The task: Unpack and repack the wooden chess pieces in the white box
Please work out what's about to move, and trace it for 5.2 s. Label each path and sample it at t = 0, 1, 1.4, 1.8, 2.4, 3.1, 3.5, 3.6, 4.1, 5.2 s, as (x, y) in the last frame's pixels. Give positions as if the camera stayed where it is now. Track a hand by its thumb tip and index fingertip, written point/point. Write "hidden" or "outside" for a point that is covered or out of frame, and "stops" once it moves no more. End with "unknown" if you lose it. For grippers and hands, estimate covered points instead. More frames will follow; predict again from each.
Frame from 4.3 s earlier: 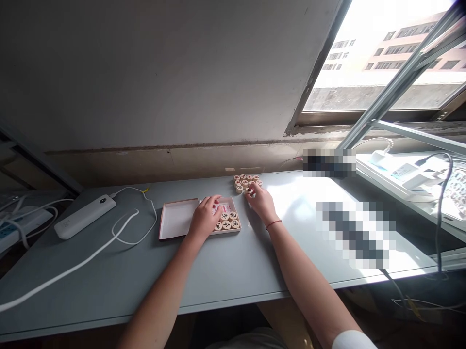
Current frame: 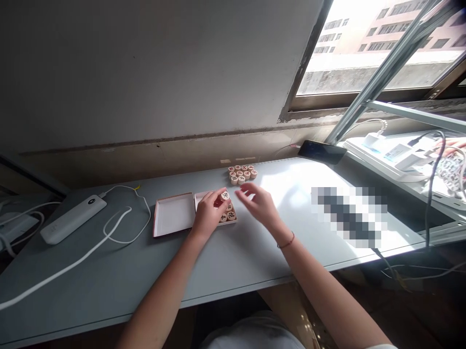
round wooden chess piece: (225, 195) (248, 179) stops
round wooden chess piece: hidden hidden hidden hidden (228, 195) (238, 188) (250, 189) (253, 189) hidden hidden
round wooden chess piece: hidden hidden hidden hidden (223, 195) (224, 194) (245, 184) (256, 184) (255, 182) (255, 179)
white box tray: (216, 208) (216, 208) (216, 208) (216, 208) (216, 208) (216, 208) (216, 208) (216, 208) (216, 208) (225, 207)
left hand: (227, 200)/(227, 189) (221, 200)/(226, 193) (217, 201)/(220, 202) (227, 206)/(225, 211) (224, 193)/(225, 194) (225, 198)/(224, 190) (228, 201)/(230, 191) (226, 201)/(228, 192) (217, 198)/(221, 194) (216, 216)/(214, 223)
right hand: (239, 193)/(239, 191) (251, 184)/(250, 182) (248, 183)/(247, 179) (228, 194)/(236, 210) (228, 200)/(225, 194) (238, 191)/(238, 190) (245, 189)/(246, 187) (254, 187)/(255, 186) (257, 186)/(257, 184) (238, 198)/(236, 199)

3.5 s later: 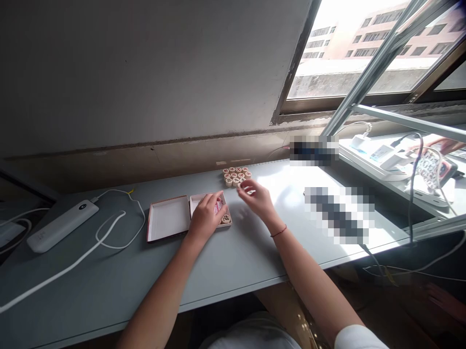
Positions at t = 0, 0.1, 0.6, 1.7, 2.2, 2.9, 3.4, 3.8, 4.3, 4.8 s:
round wooden chess piece: (239, 186) (250, 186) (249, 184) stops
round wooden chess piece: hidden hidden hidden hidden (219, 201) (231, 191) hidden hidden hidden hidden
round wooden chess piece: hidden hidden hidden hidden (214, 201) (210, 199) (217, 202) (231, 190) stops
left hand: (223, 204)/(224, 194) (220, 204)/(223, 195) (212, 201)/(215, 197) (210, 220)/(208, 226) (215, 200)/(214, 199) (211, 200)/(212, 196) (217, 200)/(217, 199) (196, 208)/(202, 197) (192, 209)/(199, 202) (192, 208)/(199, 203)
right hand: (239, 191)/(240, 190) (248, 190)/(249, 188) (251, 188)/(251, 186) (233, 200)/(230, 201) (219, 205)/(217, 197) (234, 192)/(232, 192) (219, 205)/(215, 201) (234, 194)/(232, 191) (250, 190)/(249, 190) (250, 190)/(247, 189)

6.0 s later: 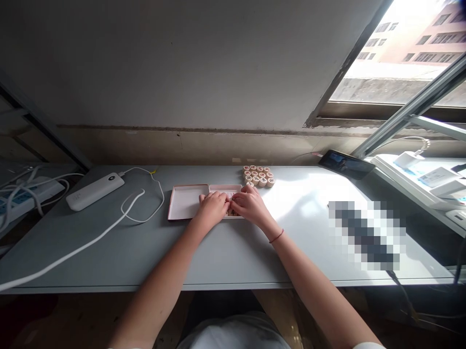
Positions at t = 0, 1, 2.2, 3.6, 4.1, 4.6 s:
round wooden chess piece: hidden hidden (218, 210) (259, 195) hidden hidden
left hand: (227, 201)/(227, 205) (226, 202)/(228, 208) (221, 220)/(215, 218) (256, 237)/(271, 235) unknown
right hand: (233, 201)/(233, 202) (236, 206)/(234, 212) (226, 211)/(218, 213) (260, 191)/(264, 192) (261, 192)/(260, 190) (260, 190)/(258, 188)

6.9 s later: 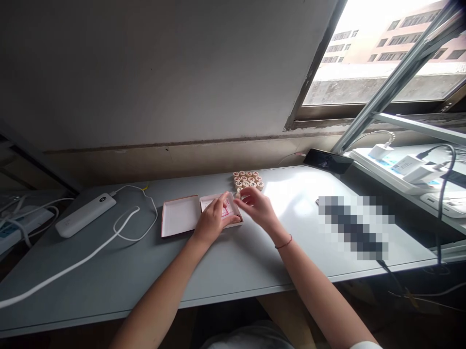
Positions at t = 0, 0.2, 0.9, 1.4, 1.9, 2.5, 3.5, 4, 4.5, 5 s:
round wooden chess piece: (236, 197) (259, 192) (256, 191) stops
round wooden chess piece: (237, 218) (237, 218) (237, 218) (235, 214) (266, 194) hidden (262, 198) (262, 198) hidden hidden
round wooden chess piece: hidden hidden hidden hidden (235, 216) (235, 216) (265, 194) (265, 193) (262, 191) (262, 191)
left hand: (236, 215)/(230, 195) (239, 224)/(236, 208) (237, 223)/(240, 212) (236, 221)/(237, 214) (237, 219)/(233, 214) (235, 219)/(238, 213) (232, 217)/(236, 212) (232, 218)/(236, 213) (231, 218)/(235, 214) (204, 204)/(205, 200)
right hand: (236, 201)/(240, 196) (257, 195)/(259, 193) (254, 195)/(258, 194) (235, 212)/(240, 218) (266, 193)/(269, 199) (252, 197)/(254, 203) (265, 192)/(268, 199) (264, 198)/(265, 193) (259, 195)/(263, 191) (243, 198)/(240, 198)

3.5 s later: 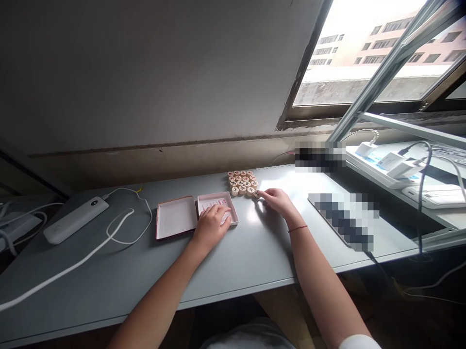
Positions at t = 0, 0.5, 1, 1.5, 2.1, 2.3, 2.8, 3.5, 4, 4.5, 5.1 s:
folded pink and white chessboard sheet: (213, 205) (213, 205) (213, 205) (213, 205) (231, 193) (248, 208) stops
left hand: (228, 217)/(231, 211) (227, 218)/(231, 213) (227, 218)/(230, 214) (200, 204)/(201, 201) (199, 209)/(202, 211) (198, 210)/(201, 210) (198, 202)/(200, 202) (215, 234)/(212, 241) (214, 234)/(212, 241) (216, 225)/(212, 235) (197, 206)/(200, 197)
right hand: (259, 191)/(262, 198) (258, 197)/(259, 192) (254, 194)/(258, 190) (237, 198)/(235, 198) (239, 195)/(237, 193) (257, 203)/(256, 195) (255, 200)/(255, 200) (224, 228)/(226, 232) (225, 228)/(227, 233) (226, 229)/(228, 235) (250, 207)/(249, 201)

